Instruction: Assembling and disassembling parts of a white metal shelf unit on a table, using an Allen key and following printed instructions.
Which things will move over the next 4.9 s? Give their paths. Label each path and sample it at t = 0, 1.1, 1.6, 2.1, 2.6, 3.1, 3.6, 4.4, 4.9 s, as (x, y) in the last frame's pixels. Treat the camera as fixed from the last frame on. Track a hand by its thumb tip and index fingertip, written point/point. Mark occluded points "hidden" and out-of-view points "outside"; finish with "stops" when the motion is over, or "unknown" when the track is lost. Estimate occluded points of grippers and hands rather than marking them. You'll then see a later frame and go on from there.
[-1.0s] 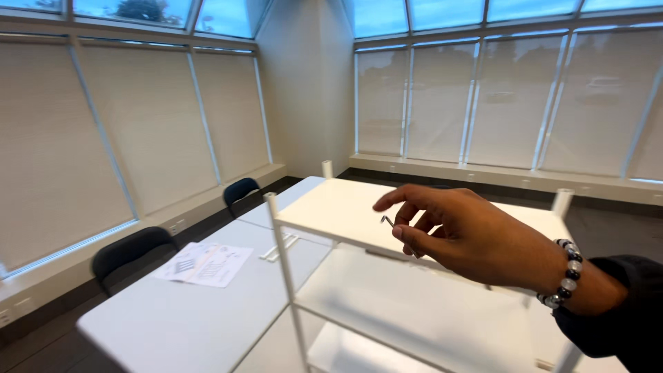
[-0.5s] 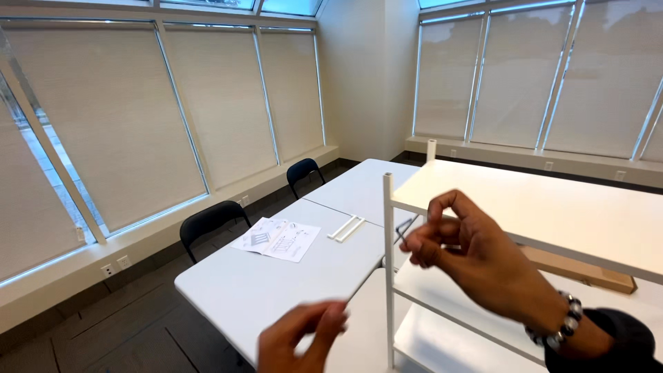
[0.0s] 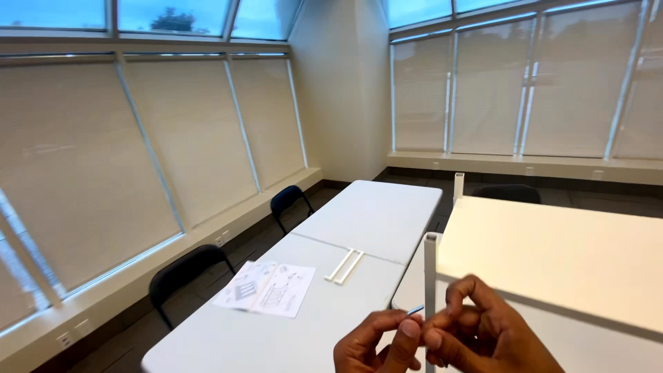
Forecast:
small metal Allen key: (414, 311) (421, 281) (414, 277) (421, 279) (420, 279) (431, 285) (441, 287) (426, 277) (412, 272)
left hand: (413, 320)/(418, 324) (417, 283)/(420, 273) (410, 281)/(411, 270) (418, 281)/(422, 278) (413, 283)/(433, 277) (416, 290)/(441, 285) (424, 304)/(446, 287) (419, 264)/(421, 292) (392, 280)/(403, 290)
right hand: (429, 339)/(454, 325) (444, 277)/(453, 256) (446, 278)/(453, 258) (447, 277)/(453, 255) (444, 283)/(458, 249) (450, 281)/(456, 252) (452, 276)/(458, 254) (447, 275)/(455, 250) (438, 276)/(435, 241)

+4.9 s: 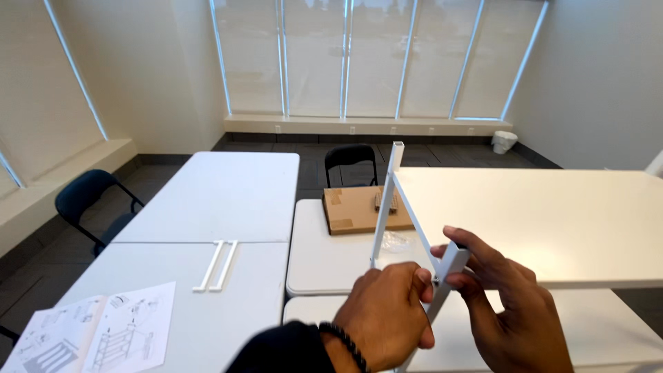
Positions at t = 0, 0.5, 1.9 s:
left hand: (406, 301)/(427, 310) (410, 311)/(428, 304) (414, 305)/(433, 283)

